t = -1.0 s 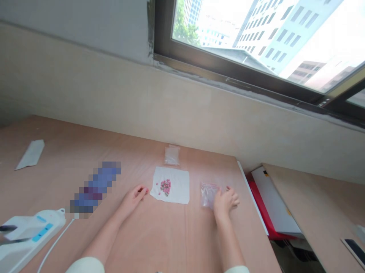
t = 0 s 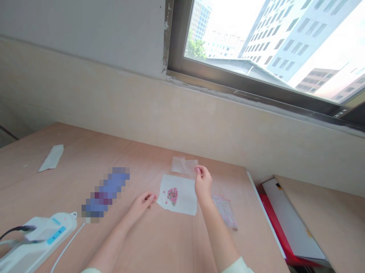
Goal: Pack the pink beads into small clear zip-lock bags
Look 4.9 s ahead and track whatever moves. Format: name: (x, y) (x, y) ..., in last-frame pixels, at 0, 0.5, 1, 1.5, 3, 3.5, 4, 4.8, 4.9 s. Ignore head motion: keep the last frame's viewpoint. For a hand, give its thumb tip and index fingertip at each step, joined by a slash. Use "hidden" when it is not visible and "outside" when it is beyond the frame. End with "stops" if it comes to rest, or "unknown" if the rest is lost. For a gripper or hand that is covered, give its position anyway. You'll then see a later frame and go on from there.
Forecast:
small clear zip-lock bag: (190, 168) (183, 199) (174, 200) (168, 202) (162, 195) stops
left hand: (155, 195)/(157, 198) (174, 204)/(170, 205) (177, 213)/(171, 215) (170, 206)/(171, 200) (166, 206)/(164, 188) (167, 206)/(164, 190) (168, 208)/(165, 192) (167, 205)/(164, 190) (166, 204)/(163, 190)
right hand: (198, 169)/(194, 167) (193, 196)/(197, 194) (176, 207)/(177, 212) (177, 210)/(179, 215) (180, 193)/(180, 194) (180, 201)/(178, 200) (174, 193)/(173, 192) (170, 192)/(170, 191) (173, 190)/(173, 189)

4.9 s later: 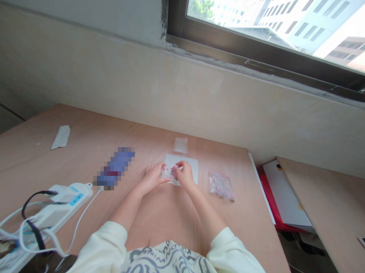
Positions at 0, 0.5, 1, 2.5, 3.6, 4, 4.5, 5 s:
small clear zip-lock bag: (166, 172) (165, 172) (165, 172) (165, 170) (165, 171) (167, 172) (174, 177) (176, 178)
left hand: (169, 179)/(166, 167) (170, 178)/(166, 166) (170, 179)/(166, 166) (169, 177)/(164, 166) (169, 177)/(165, 166) (170, 176)/(168, 166) (171, 176)/(172, 175) (172, 179)/(170, 177)
right hand: (176, 167)/(176, 166) (180, 168)/(178, 169) (177, 165)/(177, 166) (176, 166)/(175, 167) (174, 171)/(172, 170) (167, 170)/(166, 169) (183, 167)/(183, 169) (185, 166)/(186, 168)

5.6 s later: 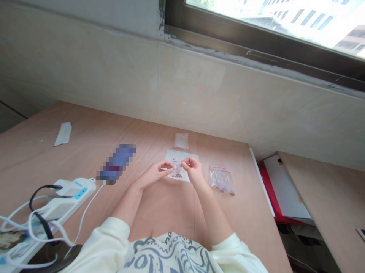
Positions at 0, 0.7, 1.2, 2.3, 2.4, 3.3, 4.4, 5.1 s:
small clear zip-lock bag: (177, 169) (176, 171) (178, 173) (224, 179) stops
small clear zip-lock bag: hidden hidden hidden hidden hidden (178, 170) (170, 169) (161, 168)
left hand: (174, 170)/(174, 167) (174, 165)/(174, 169) (177, 169)/(176, 172) (164, 169)/(164, 172) (164, 169)/(164, 172) (170, 168)/(172, 168) (168, 170)/(175, 162) (165, 173)/(164, 162)
right hand: (181, 162)/(184, 165) (181, 167)/(180, 167) (179, 169)/(181, 171) (219, 164)/(222, 158) (201, 156)/(202, 148) (185, 169)/(183, 168) (175, 174)/(178, 178) (173, 157)/(174, 158)

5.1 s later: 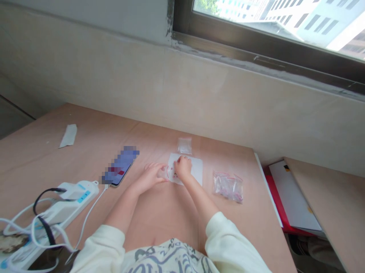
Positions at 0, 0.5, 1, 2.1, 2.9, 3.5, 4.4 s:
right hand: (177, 162)/(178, 162) (182, 164)/(179, 163) (185, 170)/(184, 170) (186, 174)/(184, 173) (184, 171)/(184, 172) (179, 168)/(179, 167) (174, 171)/(172, 171)

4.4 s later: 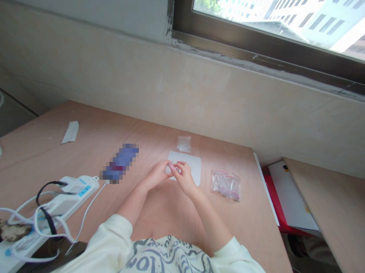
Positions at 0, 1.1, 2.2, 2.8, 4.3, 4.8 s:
small clear zip-lock bag: (170, 170) (162, 167) (163, 171) (163, 170) (165, 171) (169, 172)
right hand: (172, 167)/(170, 168) (178, 165)/(175, 163) (177, 162)/(175, 162) (175, 161)/(174, 162) (179, 179)/(177, 178) (177, 167)/(175, 167)

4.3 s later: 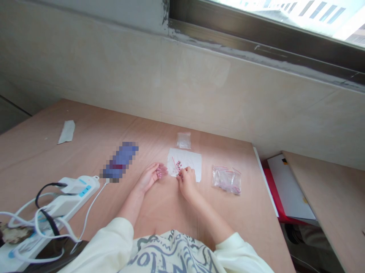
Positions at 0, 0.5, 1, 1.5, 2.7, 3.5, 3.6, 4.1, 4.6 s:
small clear zip-lock bag: (165, 169) (170, 170) (177, 168) (180, 167) (178, 166) (178, 166) (178, 166) (178, 168) (179, 170)
left hand: (160, 165)/(163, 165) (164, 164)/(167, 165) (170, 166)/(171, 167) (171, 168)/(173, 168) (170, 169)/(172, 169) stops
right hand: (180, 176)/(178, 175) (178, 165)/(176, 165) (186, 161)/(186, 160) (190, 157)/(191, 160) (184, 156)/(184, 157) (184, 154)/(185, 154) (186, 155)/(186, 156) (186, 160)/(187, 160) (188, 163)/(188, 166)

